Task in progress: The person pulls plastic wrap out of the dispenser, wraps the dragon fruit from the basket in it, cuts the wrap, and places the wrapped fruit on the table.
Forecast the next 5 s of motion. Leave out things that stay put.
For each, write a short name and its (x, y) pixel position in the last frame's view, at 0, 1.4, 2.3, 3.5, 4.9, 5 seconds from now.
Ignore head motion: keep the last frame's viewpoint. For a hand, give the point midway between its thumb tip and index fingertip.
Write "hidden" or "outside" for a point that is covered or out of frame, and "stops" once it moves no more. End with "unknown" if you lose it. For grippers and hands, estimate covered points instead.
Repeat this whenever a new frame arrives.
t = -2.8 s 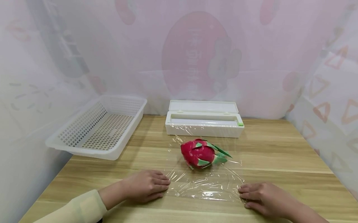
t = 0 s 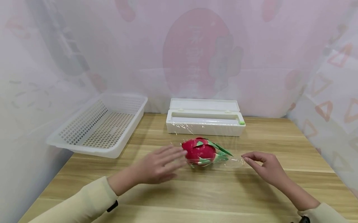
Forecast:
red and green dragon fruit: (202, 152) (202, 152) (202, 152) (202, 148) (203, 141) (203, 141)
clear plastic wrap sheet: (206, 151) (206, 150) (205, 148) (204, 143) (204, 138) (204, 138)
left hand: (178, 168) (183, 168) (183, 163) (186, 152) (192, 140) (192, 140)
right hand: (239, 158) (240, 154) (217, 168) (208, 151) (203, 145) (203, 145)

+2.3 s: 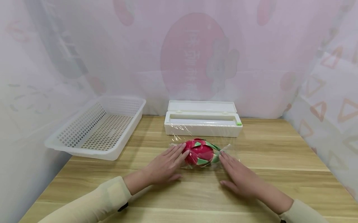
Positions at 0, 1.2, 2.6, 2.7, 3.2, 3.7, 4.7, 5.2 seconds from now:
red and green dragon fruit: (201, 153) (200, 149) (201, 142) (201, 142) (201, 142) (202, 144) (202, 146) (202, 148)
clear plastic wrap sheet: (203, 149) (202, 143) stops
left hand: (181, 164) (184, 153) (190, 141) (190, 141) (191, 140) (192, 141) (191, 144) (191, 145)
right hand: (215, 168) (206, 152) (201, 145) (201, 146) (202, 147) (203, 149) (204, 152) (205, 155)

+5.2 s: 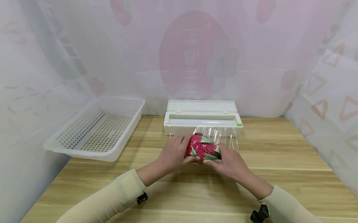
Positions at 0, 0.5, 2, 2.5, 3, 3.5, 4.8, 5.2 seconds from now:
right hand: (205, 155) (205, 158) (204, 156) (208, 153) (208, 151) (206, 144) (205, 148) (206, 148)

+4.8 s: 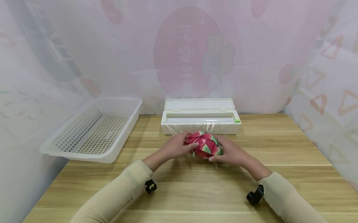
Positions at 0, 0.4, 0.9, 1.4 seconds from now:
left hand: (190, 139) (190, 138) (188, 134) (190, 124)
right hand: (203, 147) (205, 146) (206, 143) (217, 133)

